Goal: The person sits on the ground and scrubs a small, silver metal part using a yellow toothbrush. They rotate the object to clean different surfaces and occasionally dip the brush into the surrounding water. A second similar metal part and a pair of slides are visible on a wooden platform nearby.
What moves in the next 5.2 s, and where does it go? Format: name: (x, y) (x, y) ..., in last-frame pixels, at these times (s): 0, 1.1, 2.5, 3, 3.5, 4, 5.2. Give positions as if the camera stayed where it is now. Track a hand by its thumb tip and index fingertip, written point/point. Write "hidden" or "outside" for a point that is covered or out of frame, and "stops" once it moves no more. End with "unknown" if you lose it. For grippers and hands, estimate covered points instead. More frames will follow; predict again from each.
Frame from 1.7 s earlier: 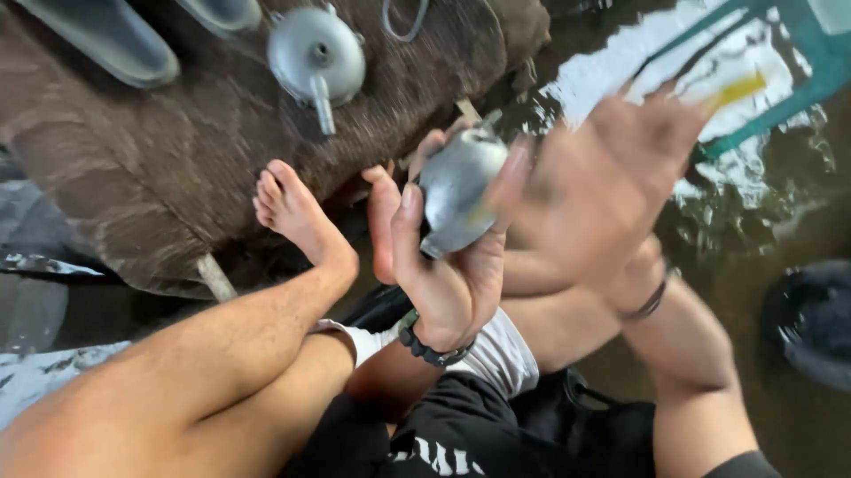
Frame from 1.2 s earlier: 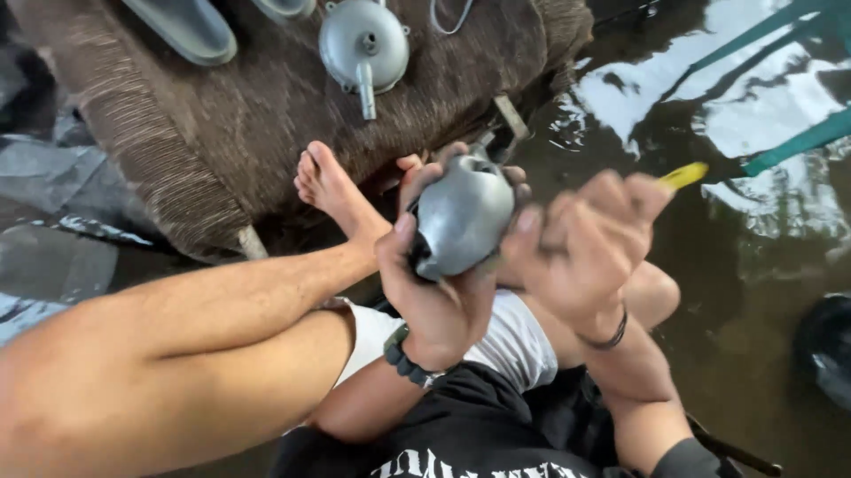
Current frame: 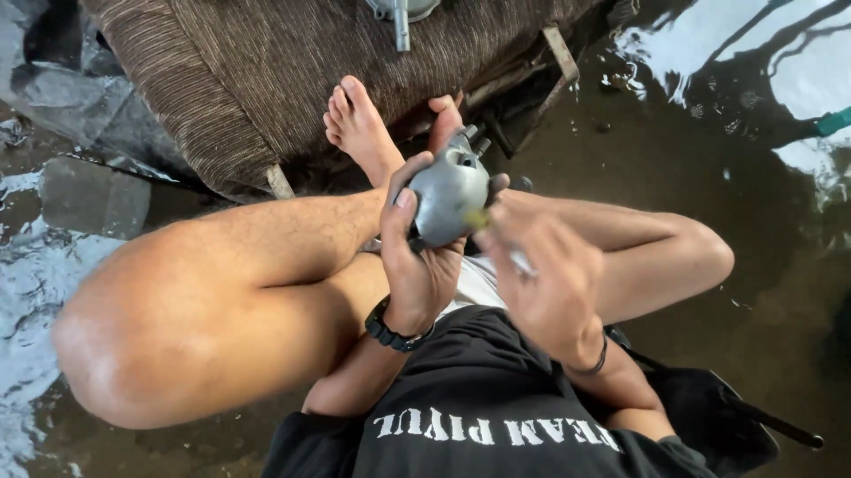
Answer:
silver dome-shaped metal part: (449, 194) (445, 185) (487, 201) (489, 204) (486, 199) (491, 191) (503, 190)
yellow toothbrush: (489, 231) (490, 222) (658, 177) (660, 182) (644, 182) (640, 186) (656, 183)
left hand: (410, 193)/(432, 161) (403, 173)/(430, 138) (444, 170)/(498, 169) (448, 186)/(489, 163) (455, 189)/(473, 156) (463, 185)/(470, 136) (486, 209)/(491, 159)
right hand: (484, 228)/(493, 216) (479, 216)/(484, 206) (553, 167)/(580, 212) (570, 167)/(592, 216) (535, 185)/(554, 225) (528, 188)/(548, 235) (548, 181)/(566, 230)

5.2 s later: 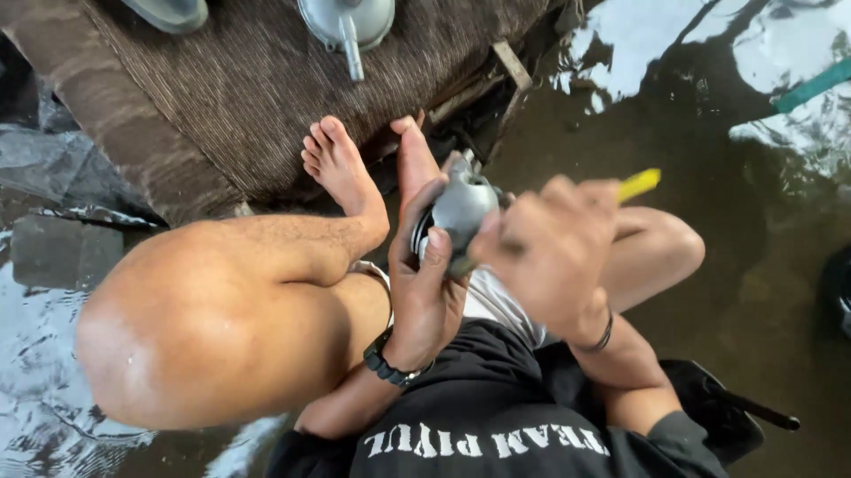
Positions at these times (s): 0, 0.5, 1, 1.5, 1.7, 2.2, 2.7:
silver dome-shaped metal part: (460, 215) (568, 113) (619, 118) (559, 182) (488, 194) (475, 201) (472, 208)
yellow toothbrush: (605, 197) (664, 170) (712, 148) (668, 182) (625, 189) (626, 184) (634, 173)
left hand: (443, 237)/(447, 185) (628, 220)/(603, 149) (659, 225)/(647, 150) (558, 195)/(568, 140) (463, 183)/(478, 147) (443, 190)/(415, 138) (436, 197)/(454, 161)
right hand: (503, 203)/(527, 248) (698, 139)/(693, 199) (705, 136)/(699, 192) (632, 152)/(635, 202) (553, 170)/(568, 215) (540, 175)/(557, 229) (561, 203)/(581, 212)

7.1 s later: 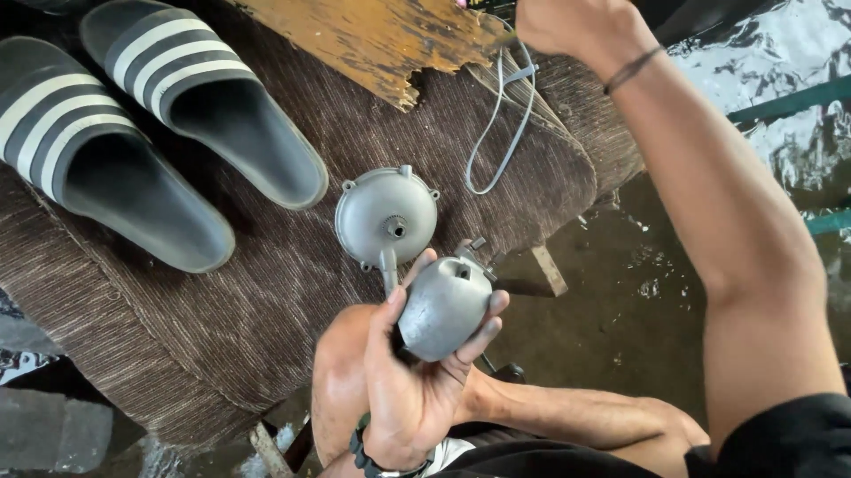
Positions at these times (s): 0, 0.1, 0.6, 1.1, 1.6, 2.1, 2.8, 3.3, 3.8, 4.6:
silver dome-shaped metal part: (444, 307) (442, 306) (440, 305) (439, 306) (439, 307) (461, 310) (477, 306) (508, 337) (550, 390) (527, 378)
yellow toothbrush: hidden (519, 51) (539, 75) (526, 79) (522, 58) (515, 48) (627, 186) (651, 342) (707, 443) hidden
left hand: (400, 290)/(429, 255) (401, 288)/(429, 253) (397, 287)/(426, 254) (397, 289)/(423, 254) (396, 289)/(422, 255) (418, 291)/(452, 256) (439, 287)/(470, 256) (487, 326)/(504, 286) (526, 373)/(535, 330) (497, 366)/(518, 320)
right hand: (522, 18)/(543, 35) (537, 21)/(552, 37) (566, 32)/(518, 5) (551, 38)/(505, 13) (554, 13)/outside (550, 4)/(549, 20) (558, 166)/(584, 209) (544, 333)/(568, 378) (591, 427)/(614, 462) (582, 223)/(587, 240)

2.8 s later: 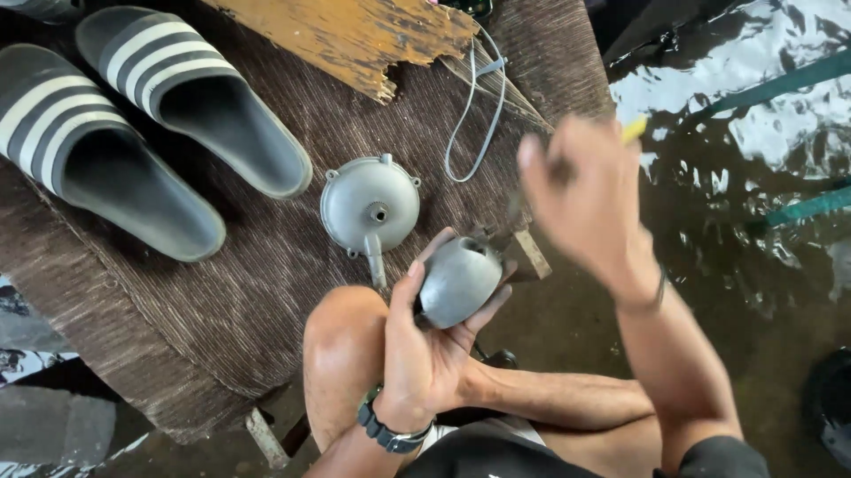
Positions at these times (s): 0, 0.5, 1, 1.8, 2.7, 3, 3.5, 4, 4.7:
silver dome-shaped metal part: (459, 281) (489, 309) (530, 357) (506, 344) (520, 321) (494, 317) (472, 300) (469, 298) (462, 297)
yellow toothbrush: (592, 157) (620, 302) (673, 392) hidden (510, 112) (498, 132) (541, 93) (502, 102) (568, 43)
broken orange-brown wooden board: (352, 33) (352, 33) (352, 33) (352, 33) (325, 37) (305, 47) (318, 44) stops
grey looped strap: (477, 109) (477, 109) (477, 109) (477, 109) (477, 109) (477, 109) (469, 114) (463, 132) (470, 120)
left hand: (421, 263)/(452, 235) (467, 298)/(484, 262) (505, 341)/(514, 301) (475, 332)/(496, 291) (494, 301)/(527, 266) (467, 297)/(496, 257) (442, 282)/(471, 245) (437, 279)/(466, 245) (432, 279)/(463, 248)
right hand: (526, 141)/(555, 183) (520, 300)/(543, 341) (564, 383)/(589, 417) (554, 196)/(561, 214) (431, 103)/(434, 71) (431, 122)/(424, 86) (483, 59)/(497, 46) (437, 98)/(446, 100) (510, 42)/(479, 7)

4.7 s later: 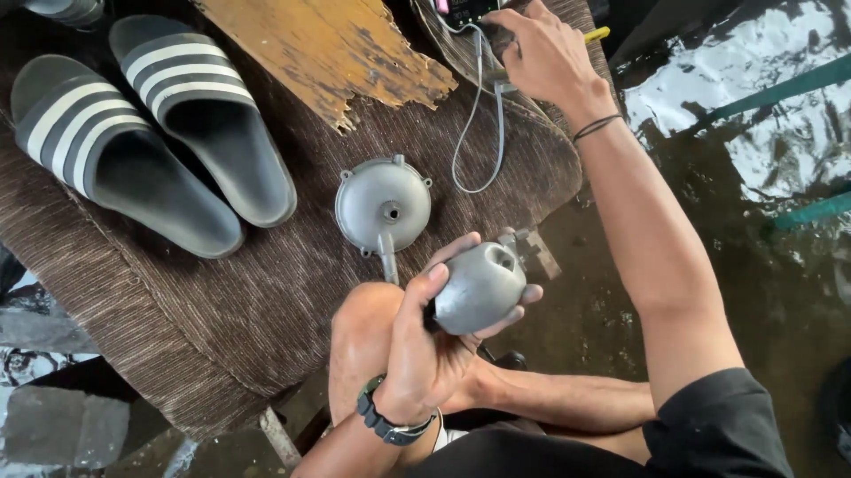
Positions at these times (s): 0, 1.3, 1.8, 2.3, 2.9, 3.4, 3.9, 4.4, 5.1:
silver dome-shaped metal part: (477, 287) (473, 283) (470, 281) (463, 273) (520, 295) (571, 368) (598, 413) (639, 458) (606, 433)
yellow toothbrush: (574, 46) hidden hidden outside (643, 247) (721, 392) (758, 425) outside outside
left hand: (449, 269)/(477, 240) (442, 264)/(470, 236) (439, 263)/(468, 235) (432, 254)/(459, 226) (488, 278)/(508, 245) (548, 355)/(558, 311) (575, 400)/(583, 353) (615, 458)/(628, 409) (587, 439)/(585, 376)

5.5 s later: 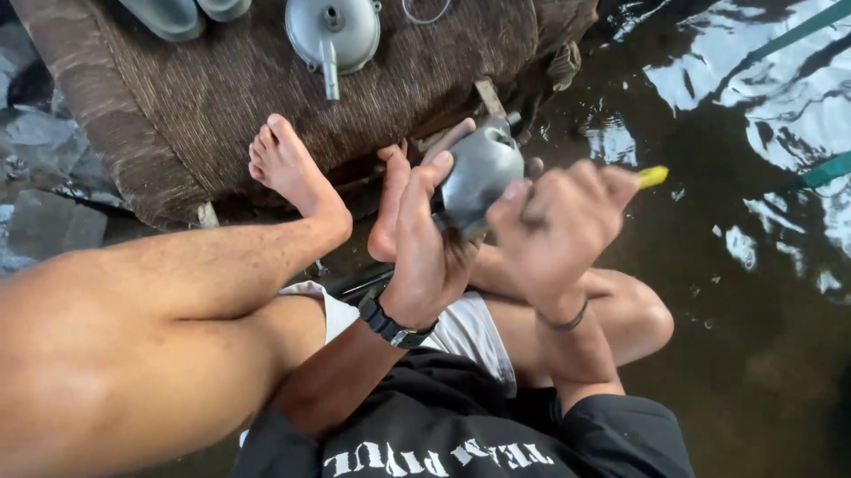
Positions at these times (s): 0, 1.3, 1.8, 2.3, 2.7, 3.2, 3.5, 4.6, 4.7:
yellow toothbrush: (598, 197) (595, 180) (598, 187) (574, 204) (603, 188) (575, 206) (576, 207) (579, 210) (592, 196)
right hand: (547, 168)/(548, 214) (562, 158)/(554, 201) (547, 164)/(550, 209) (521, 177)/(528, 224) (549, 162)/(555, 214) (534, 184)/(534, 229) (537, 183)/(533, 228) (522, 180)/(521, 223) (543, 166)/(538, 204)

